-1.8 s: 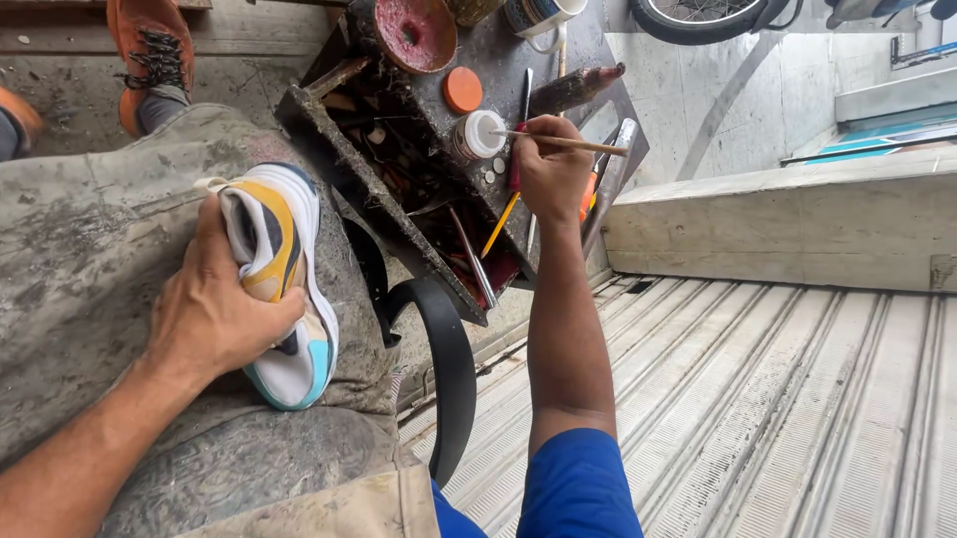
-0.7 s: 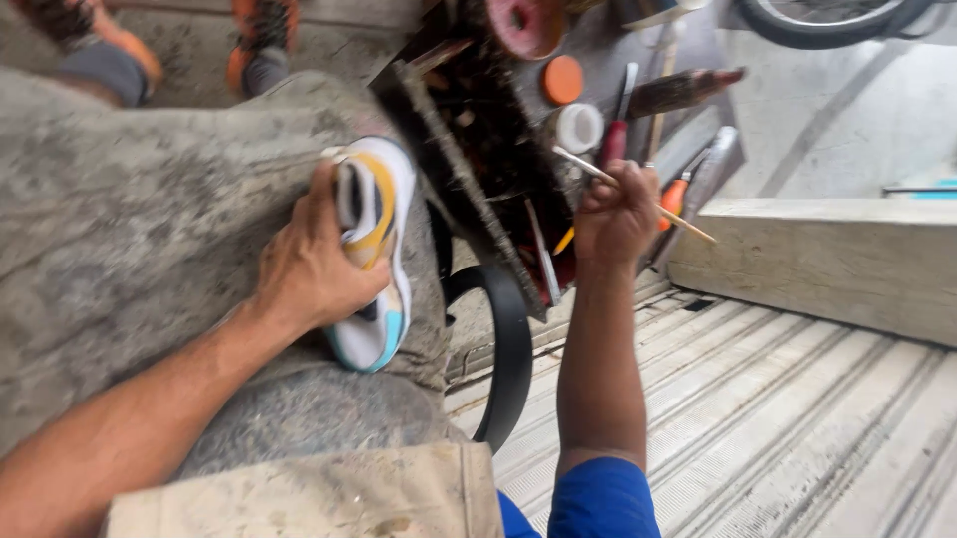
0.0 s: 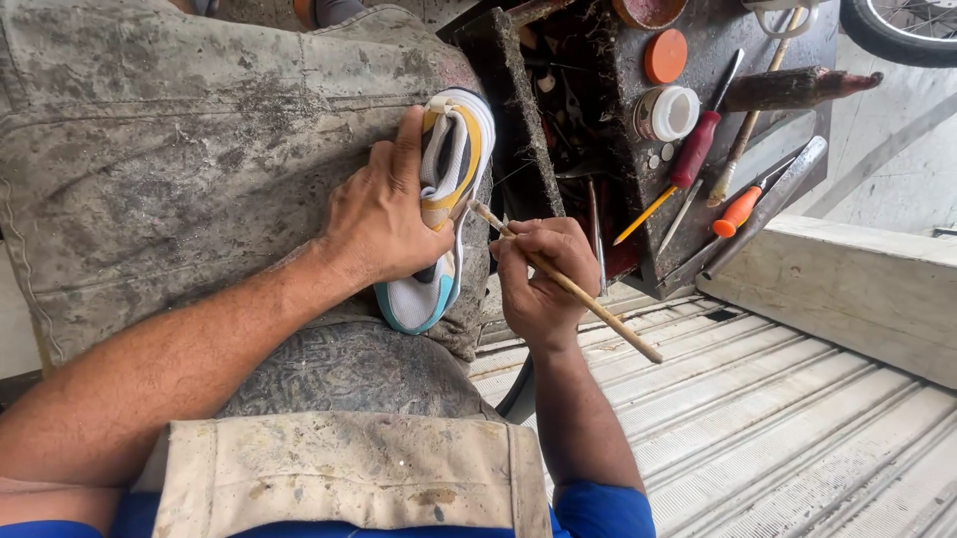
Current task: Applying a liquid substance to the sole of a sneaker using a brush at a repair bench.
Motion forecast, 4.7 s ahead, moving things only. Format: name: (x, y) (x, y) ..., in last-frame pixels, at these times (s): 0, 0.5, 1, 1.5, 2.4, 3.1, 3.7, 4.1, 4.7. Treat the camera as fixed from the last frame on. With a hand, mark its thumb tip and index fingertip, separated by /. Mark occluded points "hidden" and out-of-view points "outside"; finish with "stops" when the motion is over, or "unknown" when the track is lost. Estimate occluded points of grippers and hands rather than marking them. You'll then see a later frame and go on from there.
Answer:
long wooden-handled thin brush: (565, 281) (519, 299) (520, 318) (531, 308) (528, 307) (517, 310) (537, 304) (509, 315) (549, 314)
right hand: (501, 237)/(519, 244) (486, 239)/(475, 252) (473, 268)/(477, 282) (481, 260)/(483, 270) (478, 260)/(484, 275) (471, 262)/(476, 277) (480, 258)/(491, 275) (474, 256)/(475, 268) (478, 283)/(484, 299)

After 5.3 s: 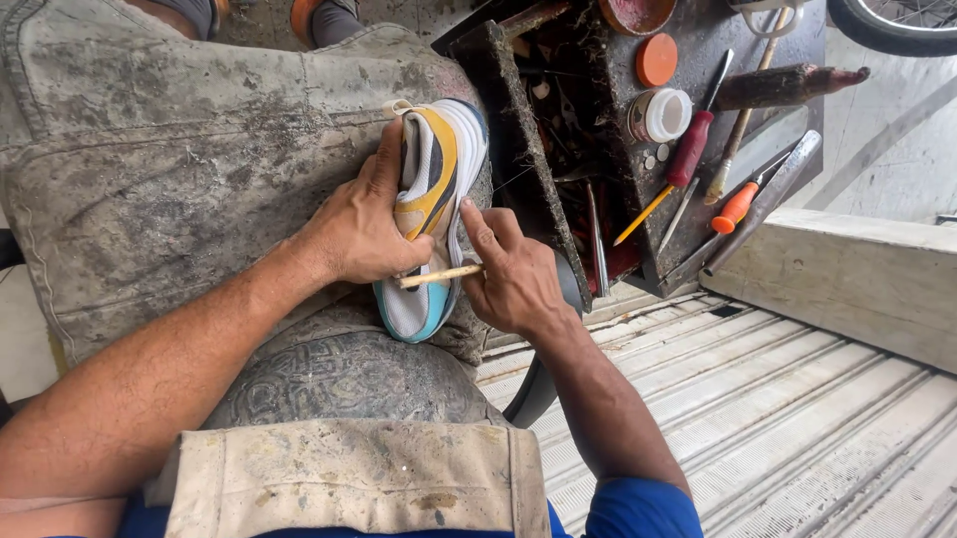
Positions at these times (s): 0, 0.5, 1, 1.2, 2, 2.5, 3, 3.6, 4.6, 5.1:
yellow, white and turquoise sneaker: (432, 215) (434, 215) (437, 213) (429, 202) (435, 164) (463, 156) (444, 183) (431, 210) (444, 224) (435, 224)
long wooden-handled thin brush: (456, 272) (461, 308) (771, 248) (797, 189) (751, 153) (643, 286) (558, 331) (534, 316) (498, 327) (508, 336)
left hand: (424, 240)/(396, 113) (428, 242)/(401, 113) (442, 256)/(407, 153) (430, 250)/(396, 148) (419, 200)/(395, 88) (434, 194)/(418, 63) (426, 227)/(422, 112) (413, 254)/(401, 149) (439, 279)/(405, 163) (420, 275)/(400, 174)
right hand: (473, 264)/(462, 198) (481, 289)/(455, 268) (721, 210)/(704, 203) (735, 161)/(735, 154) (734, 139)/(745, 143) (597, 271)/(598, 269) (492, 283)/(495, 295) (479, 287)/(477, 303) (463, 286)/(453, 296) (456, 304)/(451, 315)

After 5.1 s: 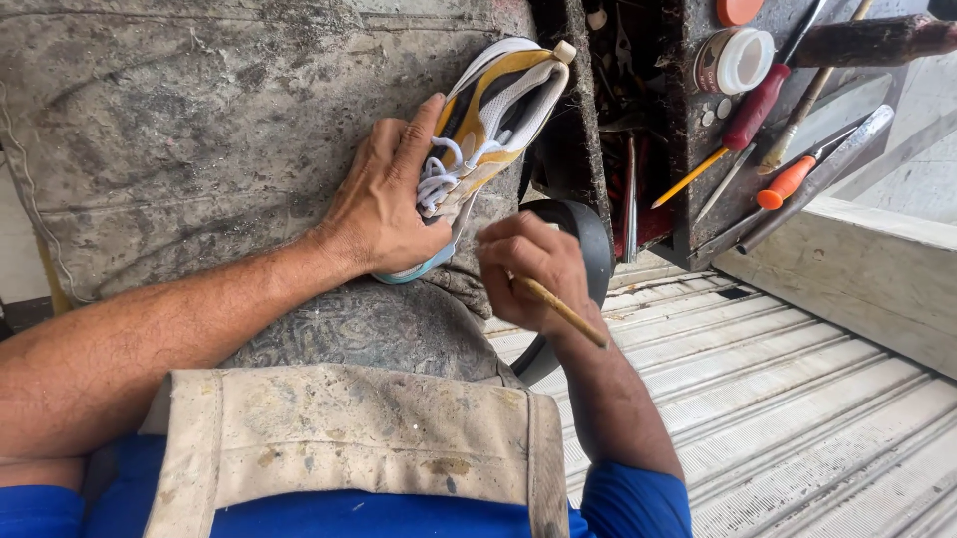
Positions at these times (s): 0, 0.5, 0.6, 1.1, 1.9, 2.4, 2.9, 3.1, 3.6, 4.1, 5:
yellow, white and turquoise sneaker: (468, 158) (471, 161) (469, 161) (468, 161) (480, 157) (470, 93) (447, 19) (465, 37) (488, 105) (496, 124) (471, 163)
long wooden-handled thin brush: (538, 290) (575, 274) (584, 268) (572, 271) (621, 263) (880, 101) (835, 124) (827, 149) (628, 256) (577, 276) (569, 289)
left hand: (444, 215)/(436, 95) (441, 216)/(435, 96) (437, 217)/(434, 97) (438, 216)/(433, 96) (453, 215)/(445, 95) (443, 179)/outside (434, 133)/outside (440, 137)/outside (446, 175)/(433, 16) (446, 192)/(460, 44) (427, 232)/(440, 91)
right hand: (484, 250)/(479, 261) (494, 242)/(509, 252) (499, 235)/(514, 249) (500, 238)/(514, 253) (541, 258)/(554, 261) (812, 73)/(826, 73) (807, 107)/(830, 101) (810, 118)/(812, 138) (516, 248)/(535, 251) (500, 239)/(492, 253) (485, 263)/(492, 270)

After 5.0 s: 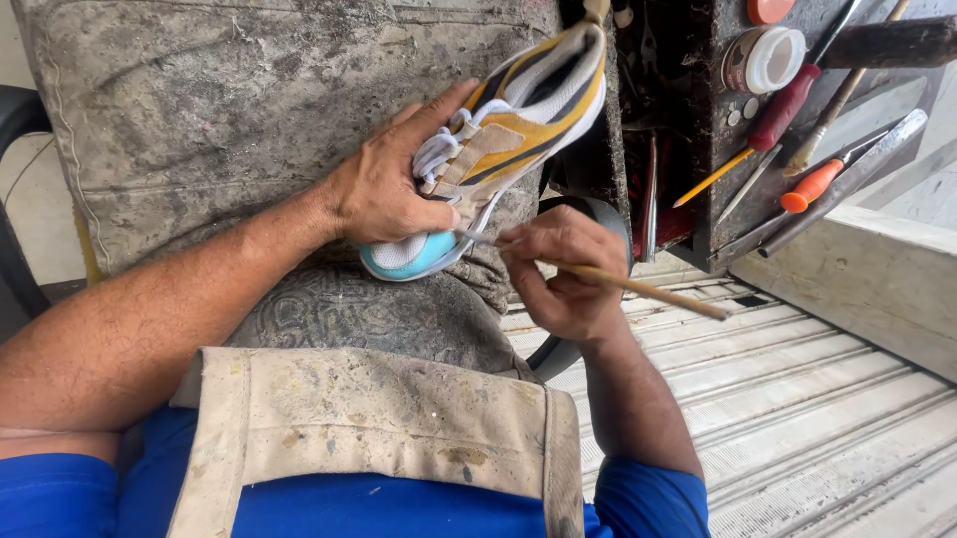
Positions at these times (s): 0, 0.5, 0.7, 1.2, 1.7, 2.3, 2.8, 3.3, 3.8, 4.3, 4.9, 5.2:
yellow, white and turquoise sneaker: (493, 149) (483, 150) (481, 149) (490, 156) (488, 113) (470, 49) (492, 54) (522, 97) (525, 109) (529, 114) (537, 123) (527, 120)
long wooden-handled thin brush: (589, 273) (584, 293) (567, 301) (568, 279) (809, 229) (892, 104) (845, 153) (668, 263) (673, 270) (668, 267) (640, 267) (666, 287)
left hand: (448, 216)/(466, 77) (450, 216)/(457, 80) (448, 211)/(454, 80) (456, 212)/(468, 85) (454, 181)/(456, 32) (452, 146)/outside (465, 145)/outside (463, 194)/(462, 5) (458, 202)/(462, 12) (462, 209)/(471, 17) (469, 207)/(486, 26) (464, 209)/(479, 26)
right hand: (506, 246)/(513, 253) (510, 239)/(510, 251) (498, 246)/(496, 259) (511, 215)/(511, 225) (731, 194)/(751, 205) (828, 70)/(846, 72) (834, 126)/(844, 141) (572, 268)/(606, 259) (552, 251)/(589, 251) (546, 257)/(581, 253) (504, 269)/(531, 270) (539, 259)/(569, 269)

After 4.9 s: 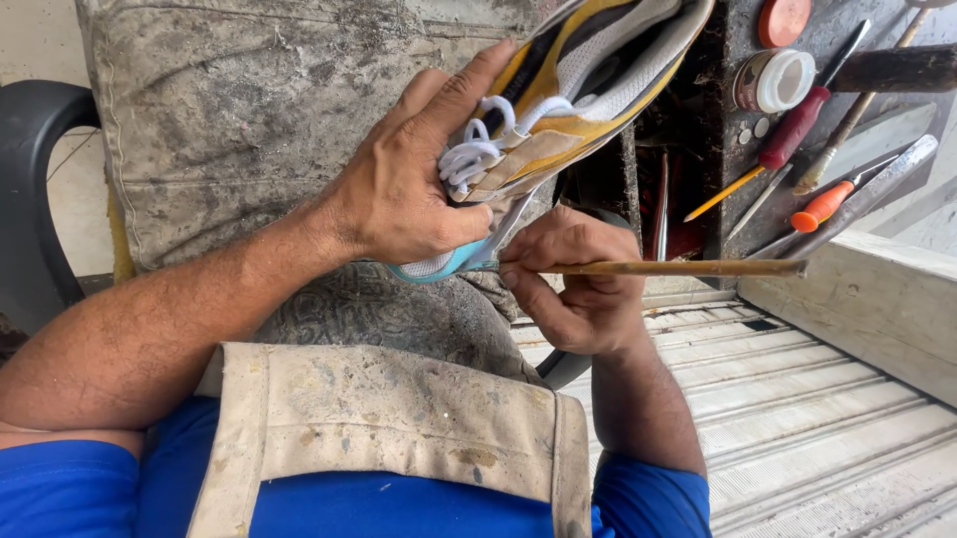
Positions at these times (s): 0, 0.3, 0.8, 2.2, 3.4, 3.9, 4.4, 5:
yellow, white and turquoise sneaker: (546, 131) (537, 128) (524, 134) (527, 141) (491, 158) (493, 163) (501, 159) (501, 161)
long wooden-handled thin brush: (640, 267) (665, 287) (633, 323) (587, 270) (592, 250) (576, 240) (558, 267) (552, 266)
left hand: (480, 209)/(502, 41) (475, 211)/(495, 41) (474, 208)/(487, 48) (481, 208)/(494, 71) (456, 217)/(464, 93) (461, 219)/(465, 93) (459, 243)/(454, 114) (441, 222)/(453, 111)
right hand: (511, 267)/(536, 268) (544, 258)/(573, 268) (536, 257)/(549, 275) (514, 232)/(512, 243) (506, 239)/(527, 250) (480, 251)/(496, 257) (473, 263)/(486, 271) (475, 271)/(489, 265)

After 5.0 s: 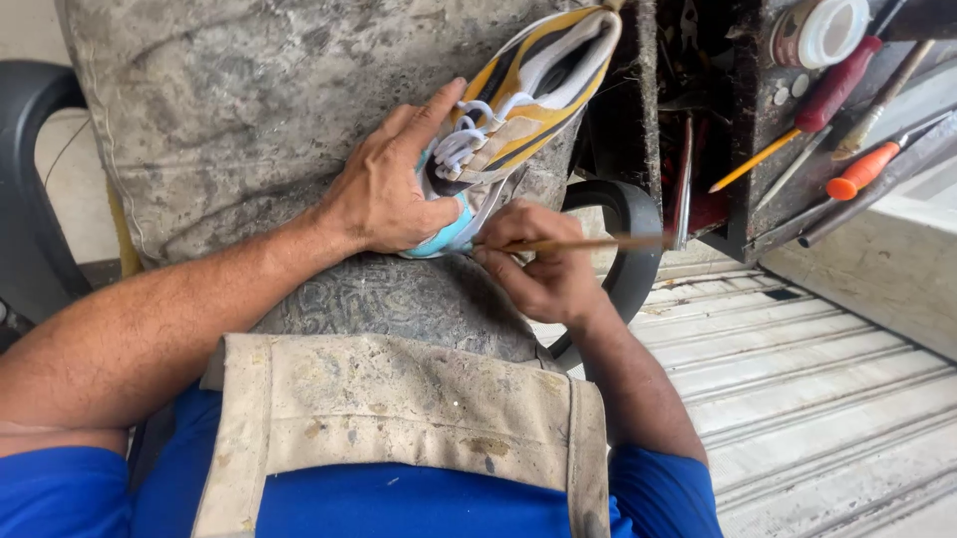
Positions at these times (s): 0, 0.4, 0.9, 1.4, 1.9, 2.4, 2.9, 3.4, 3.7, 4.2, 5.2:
yellow, white and turquoise sneaker: (508, 131) (517, 72) outside outside outside (600, 14) (569, 16) (546, 35) (535, 25) (532, 31) (548, 40)
long wooden-handled thin brush: (565, 245) outside outside (945, 148) (787, 183) (691, 174) (646, 245) (688, 182) (633, 215) (659, 246) (666, 279)
left hand: (447, 199)/(455, 77) (463, 163)/(454, 12) (431, 87)/outside (455, 85)/outside (494, 116)/outside (485, 126)/outside (490, 120)/outside (484, 135)/outside (482, 121)/outside (480, 132)/outside (484, 138)/outside
right hand: (484, 252)/(498, 245) (912, 116)/(939, 114) (901, 28)/(915, 36) (928, 106)/(917, 135) (630, 190)/(661, 181) (543, 201)/(569, 192) (509, 228)/(530, 227) (551, 195)/(574, 193) (521, 218)/(541, 212) (539, 209)/(562, 215) (542, 230)/(555, 250)

